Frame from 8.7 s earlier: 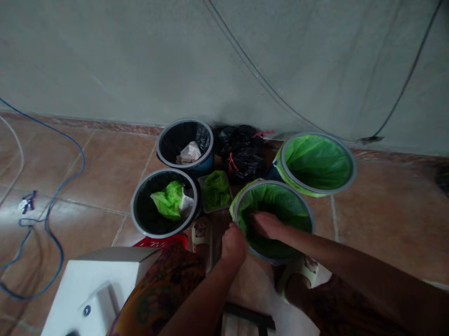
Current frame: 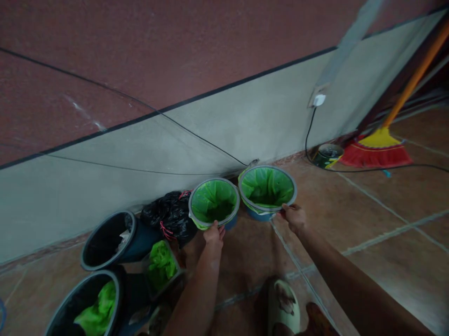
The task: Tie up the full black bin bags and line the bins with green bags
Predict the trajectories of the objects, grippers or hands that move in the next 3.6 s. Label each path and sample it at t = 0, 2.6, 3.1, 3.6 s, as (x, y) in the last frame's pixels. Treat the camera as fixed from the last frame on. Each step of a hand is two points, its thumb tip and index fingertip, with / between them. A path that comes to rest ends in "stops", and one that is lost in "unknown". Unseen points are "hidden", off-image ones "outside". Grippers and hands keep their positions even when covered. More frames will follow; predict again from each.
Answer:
left hand: (217, 221)/(217, 222) (221, 218)/(221, 220) (218, 217)/(218, 220) (218, 230)/(218, 234)
right hand: (281, 204)/(285, 205) (280, 205)/(280, 205) (274, 201)/(274, 202) (273, 216)/(276, 218)

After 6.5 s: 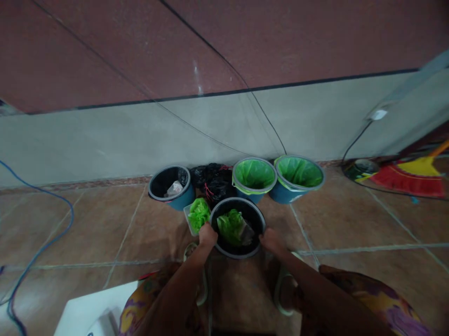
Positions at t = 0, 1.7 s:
left hand: (210, 232)/(211, 229) (208, 225)/(206, 217)
right hand: (262, 235)/(265, 238) (262, 228)/(269, 225)

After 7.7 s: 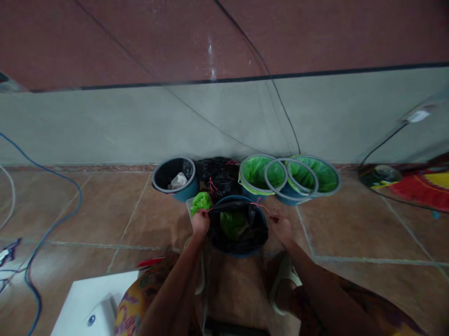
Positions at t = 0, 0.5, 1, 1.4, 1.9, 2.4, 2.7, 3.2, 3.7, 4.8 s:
left hand: (206, 215)/(209, 214) (208, 218)/(211, 219) (209, 204)/(212, 207) (215, 194)/(215, 197) (225, 203)/(229, 199) (240, 206)/(245, 199) (224, 205)/(232, 201) (240, 201)/(242, 198) (222, 206)/(226, 193) (231, 211)/(234, 215)
right hand: (268, 217)/(270, 212) (262, 235)/(264, 235) (265, 216)/(266, 218) (267, 198)/(267, 201) (255, 201)/(254, 206) (230, 218)/(229, 211) (239, 205)/(240, 217) (227, 220)/(231, 204) (233, 212)/(231, 220) (264, 233)/(265, 231)

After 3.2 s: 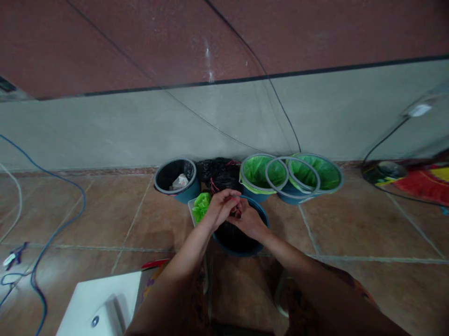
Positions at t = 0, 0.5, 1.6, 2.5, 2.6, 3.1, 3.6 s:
left hand: (241, 198)/(242, 196) (222, 205)/(226, 192) (232, 210)/(236, 214) (232, 210)/(238, 209) (233, 212)/(240, 210) (244, 220)/(249, 221) (240, 213)/(245, 221)
right hand: (228, 218)/(232, 203) (234, 211)/(232, 219) (266, 232)/(267, 229) (241, 213)/(246, 222) (241, 214)/(246, 223) (243, 209)/(245, 217) (241, 204)/(239, 211)

